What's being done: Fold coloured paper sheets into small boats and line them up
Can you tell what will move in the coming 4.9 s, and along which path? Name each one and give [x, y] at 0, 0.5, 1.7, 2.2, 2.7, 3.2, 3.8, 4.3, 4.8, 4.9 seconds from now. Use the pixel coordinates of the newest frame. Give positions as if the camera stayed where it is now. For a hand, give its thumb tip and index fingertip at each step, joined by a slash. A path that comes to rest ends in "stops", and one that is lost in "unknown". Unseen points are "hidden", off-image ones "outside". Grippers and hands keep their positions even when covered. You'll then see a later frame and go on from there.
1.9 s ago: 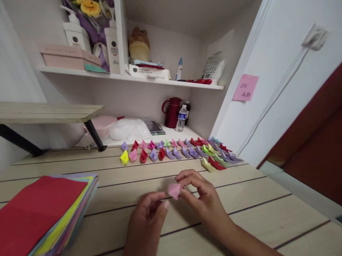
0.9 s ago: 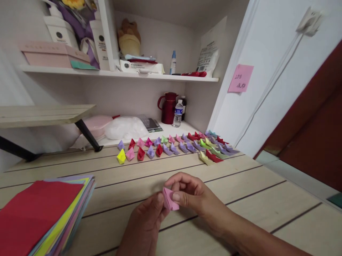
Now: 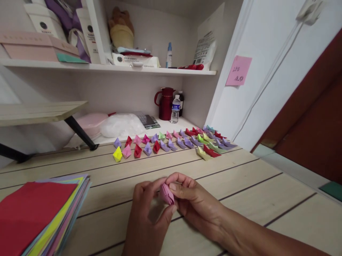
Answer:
pink folded paper boat: [167, 194] [160, 191] [162, 192] [164, 192] [165, 193] [163, 193] [167, 196] [169, 194] [163, 192] [164, 192]
left hand: [169, 202]/[165, 182] [162, 194]/[163, 186] [162, 192]/[162, 213] [163, 196]/[163, 212] [163, 196]/[161, 198] [162, 198]/[159, 206] [165, 198]/[164, 211] [167, 197]/[163, 204] [162, 197]/[159, 202] [161, 197]/[160, 203]
right hand: [171, 188]/[170, 183] [167, 199]/[162, 185] [160, 205]/[170, 211] [163, 210]/[166, 198] [162, 208]/[168, 200] [165, 199]/[162, 190] [170, 199]/[162, 199] [170, 199]/[163, 193] [164, 197]/[161, 176] [166, 197]/[160, 178]

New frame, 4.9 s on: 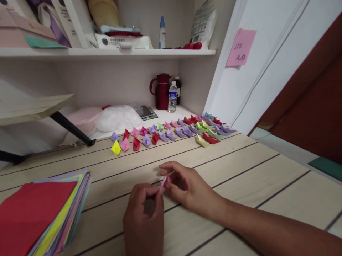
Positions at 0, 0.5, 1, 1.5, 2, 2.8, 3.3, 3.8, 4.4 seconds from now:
pink folded paper boat: [165, 183] [167, 184] [168, 189] [167, 192] [166, 193] [165, 190] [165, 187] [163, 183] [164, 190]
left hand: [161, 188]/[161, 193] [167, 191]/[165, 195] [165, 188]/[162, 189] [164, 190]/[165, 192] [162, 189]/[165, 190] [159, 190]/[163, 187] [163, 189]/[163, 183] [157, 190]/[157, 187] [160, 186]/[157, 188]
right hand: [166, 187]/[160, 170] [172, 185]/[166, 188] [169, 190]/[169, 190] [172, 189]/[169, 191] [170, 189]/[168, 190] [168, 188]/[168, 188] [169, 184]/[169, 188] [169, 183]/[170, 189] [165, 186]/[163, 190]

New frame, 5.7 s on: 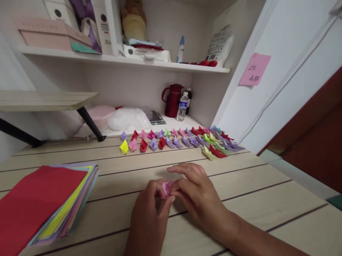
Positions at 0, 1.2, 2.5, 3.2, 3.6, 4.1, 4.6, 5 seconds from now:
pink folded paper boat: [167, 189] [168, 188] [167, 190] [174, 194] [177, 195] [174, 192] [173, 189] [170, 189]
left hand: [167, 196]/[162, 199] [166, 195]/[170, 194] [165, 194]/[169, 196] [169, 193]/[172, 191] [171, 202]/[177, 200] [172, 195]/[170, 202] [170, 194]/[168, 200] [172, 190]/[165, 180]
right hand: [177, 188]/[173, 192] [173, 193]/[171, 194] [176, 194]/[171, 195] [171, 189]/[173, 182] [173, 189]/[175, 185] [178, 179]/[174, 187] [172, 199]/[171, 186] [172, 194]/[172, 184]

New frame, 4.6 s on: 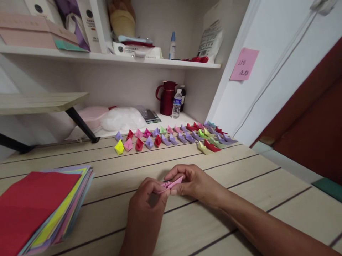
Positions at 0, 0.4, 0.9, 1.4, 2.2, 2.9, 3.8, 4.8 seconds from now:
pink folded paper boat: [169, 185] [166, 185] [169, 180] [168, 181] [175, 182] [171, 180] [179, 183] [164, 176]
left hand: [166, 190]/[165, 197] [169, 186]/[161, 177] [150, 174]/[152, 173] [166, 181]/[165, 190] [160, 179]/[163, 182] [168, 185]/[167, 175] [163, 186]/[172, 179] [170, 185]/[161, 179]
right hand: [169, 194]/[167, 182] [168, 190]/[168, 181] [172, 182]/[168, 170] [168, 181]/[168, 170] [170, 177]/[174, 188] [168, 175]/[175, 187] [171, 175]/[177, 188] [168, 181]/[174, 188]

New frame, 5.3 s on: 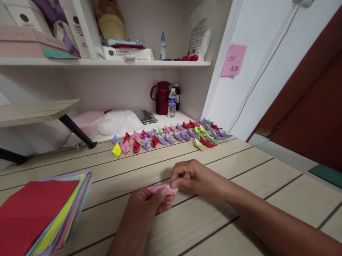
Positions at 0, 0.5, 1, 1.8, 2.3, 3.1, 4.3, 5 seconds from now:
pink folded paper boat: [163, 189] [161, 184] [161, 183] [156, 184] [153, 190] [150, 191] [155, 181] [159, 181]
left hand: [170, 186]/[167, 188] [164, 183]/[164, 179] [161, 180]/[166, 181] [156, 180]/[159, 174] [151, 179]/[155, 172] [146, 177]/[152, 170] [148, 175]/[151, 167] [162, 182]/[159, 180]
right hand: [172, 185]/[173, 188] [167, 190]/[169, 183] [167, 186]/[168, 187] [163, 196]/[162, 194] [155, 200]/[159, 201] [150, 201]/[152, 204] [158, 190]/[167, 189] [161, 189]/[164, 183]

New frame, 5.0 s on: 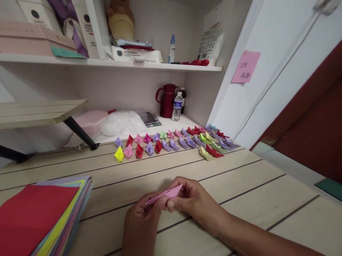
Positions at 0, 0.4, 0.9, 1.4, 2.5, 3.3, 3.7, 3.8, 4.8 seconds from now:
pink folded paper boat: [165, 195] [165, 195] [164, 194] [162, 197] [164, 198] [173, 172] [167, 183] [166, 188] [166, 201]
left hand: [168, 196]/[165, 192] [168, 195]/[167, 198] [155, 190]/[165, 207] [166, 194]/[164, 197] [162, 193]/[166, 204] [152, 186]/[163, 187] [170, 197]/[174, 199] [165, 193]/[172, 201] [164, 195]/[166, 207]
right hand: [168, 206]/[170, 197] [171, 192]/[174, 202] [173, 183]/[171, 203] [171, 187]/[171, 205] [171, 195]/[175, 204] [176, 179]/[180, 188] [176, 176]/[180, 195] [175, 178]/[180, 198] [168, 214]/[167, 216]

